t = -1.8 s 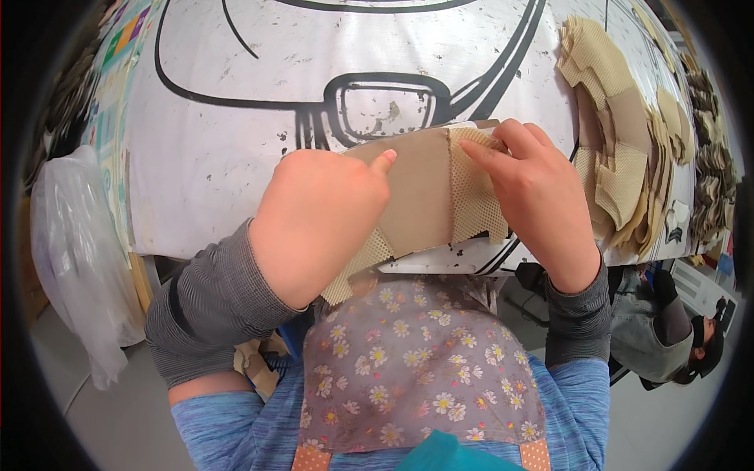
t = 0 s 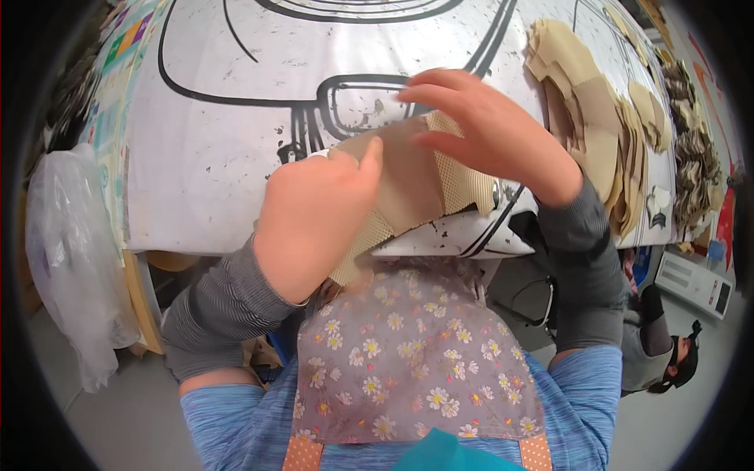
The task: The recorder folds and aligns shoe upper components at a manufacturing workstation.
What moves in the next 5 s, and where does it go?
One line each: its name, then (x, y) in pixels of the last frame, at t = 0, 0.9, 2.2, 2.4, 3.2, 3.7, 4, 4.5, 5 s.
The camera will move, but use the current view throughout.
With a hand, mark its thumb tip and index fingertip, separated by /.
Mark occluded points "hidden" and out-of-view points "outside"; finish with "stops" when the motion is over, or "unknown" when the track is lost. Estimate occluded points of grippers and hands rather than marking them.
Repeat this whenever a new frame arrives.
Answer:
beige mesh and tan shoe upper with lining: (406, 183) (429, 200) (554, 141) (521, 150) (472, 167) (470, 185) (455, 191) (481, 218) (481, 227)
left hand: (343, 186)/(373, 147) (344, 176)/(321, 176) (397, 140)/(258, 31) (490, 175)/(455, 87) (467, 168)/(440, 117) (474, 155)/(454, 109) (452, 150)/(440, 115) (458, 153)/(458, 127) (461, 145)/(461, 115)
right hand: (434, 133)/(421, 106) (446, 166)/(454, 150) (618, 88)/(592, 68) (601, 96)/(569, 77) (493, 182)/(497, 135) (493, 192)/(489, 146) (479, 198)/(470, 157) (536, 173)/(550, 149) (538, 162)/(557, 152)

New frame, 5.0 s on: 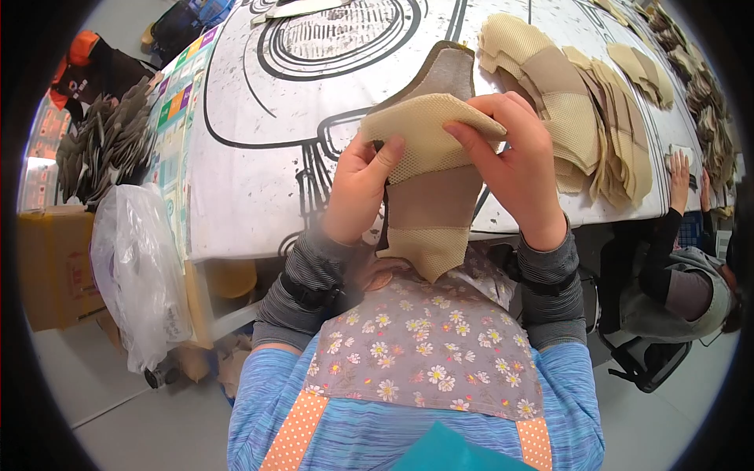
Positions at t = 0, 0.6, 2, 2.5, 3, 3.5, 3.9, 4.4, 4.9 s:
beige mesh and tan shoe upper with lining: (431, 197) (428, 199) (427, 205) (431, 209) (424, 210) (410, 214) (422, 212) (444, 214) (450, 209)
left hand: (399, 138)/(407, 120) (380, 125)/(407, 113) (418, 130)/(415, 108) (410, 142)/(408, 130) (384, 135)/(382, 127) (358, 119)/(358, 101) (385, 131)/(380, 110) (403, 132)/(396, 115) (389, 133)/(394, 119)
right hand: (454, 129)/(465, 116) (446, 123)/(458, 112) (442, 110)/(468, 75) (465, 100)/(460, 92) (450, 126)/(445, 111) (417, 164)/(405, 151) (412, 156)/(413, 135) (421, 128)/(427, 113) (463, 108)/(473, 104)

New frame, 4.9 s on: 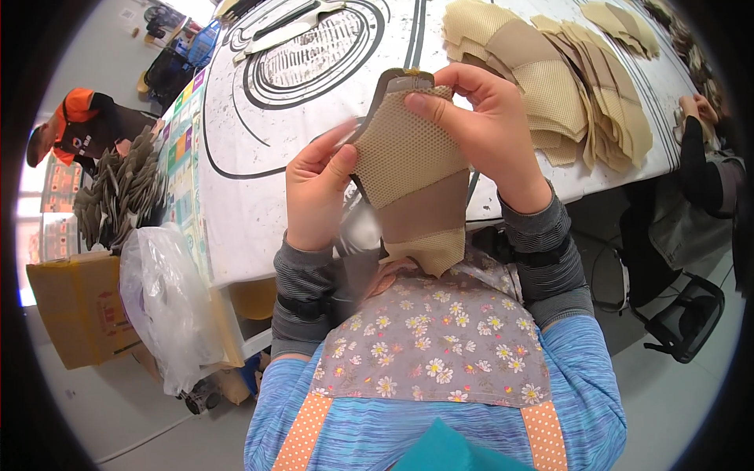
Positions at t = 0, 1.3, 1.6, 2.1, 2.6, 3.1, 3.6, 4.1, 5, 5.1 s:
beige mesh and tan shoe upper with lining: (422, 204) (432, 176) (339, 89) (428, 178) (415, 240) (400, 246) (399, 254) (403, 248) (416, 243) (417, 241)
left hand: (352, 144)/(358, 130) (408, 172)/(406, 150) (343, 136)/(356, 118) (346, 153)/(372, 126) (394, 213)/(377, 155) (395, 212)/(379, 144) (394, 200)/(381, 165) (348, 183)/(350, 157) (369, 158)/(385, 145) (388, 174)/(390, 149)
right hand: (406, 106)/(421, 98) (431, 112)/(423, 98) (409, 180)/(400, 171) (460, 183)/(432, 156) (468, 171)/(479, 168) (435, 252)/(439, 247) (439, 247)/(439, 243) (439, 233)/(438, 229) (447, 204)/(459, 199) (452, 191)/(463, 187)

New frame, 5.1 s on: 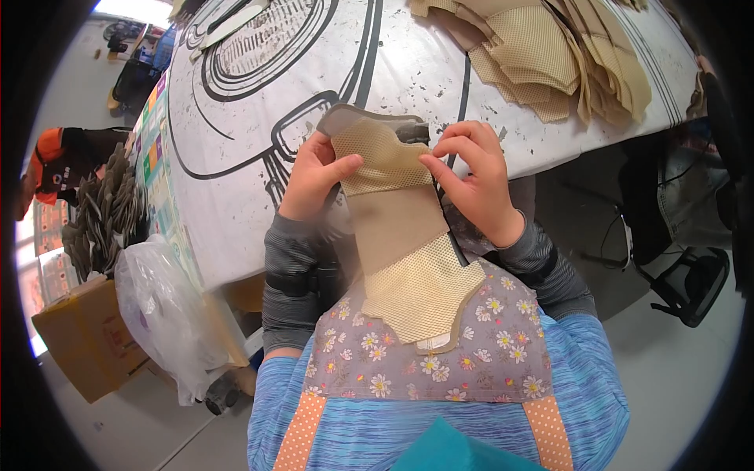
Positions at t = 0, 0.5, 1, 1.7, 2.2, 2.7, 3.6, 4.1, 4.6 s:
left hand: (355, 151)/(356, 123) (352, 150)/(343, 144) (359, 215)/(363, 219) (353, 219)/(370, 201) (372, 245)/(390, 237) (329, 183)/(323, 178) (324, 161)/(314, 155) (325, 163)/(314, 160) (320, 152)/(318, 148)
right hand: (429, 161)/(441, 156) (419, 161)/(433, 153) (424, 162)/(436, 155) (399, 142)/(394, 120) (379, 125)/(376, 120) (376, 102)/(360, 119) (396, 132)/(391, 127) (395, 133)/(385, 125) (382, 135)/(376, 127)

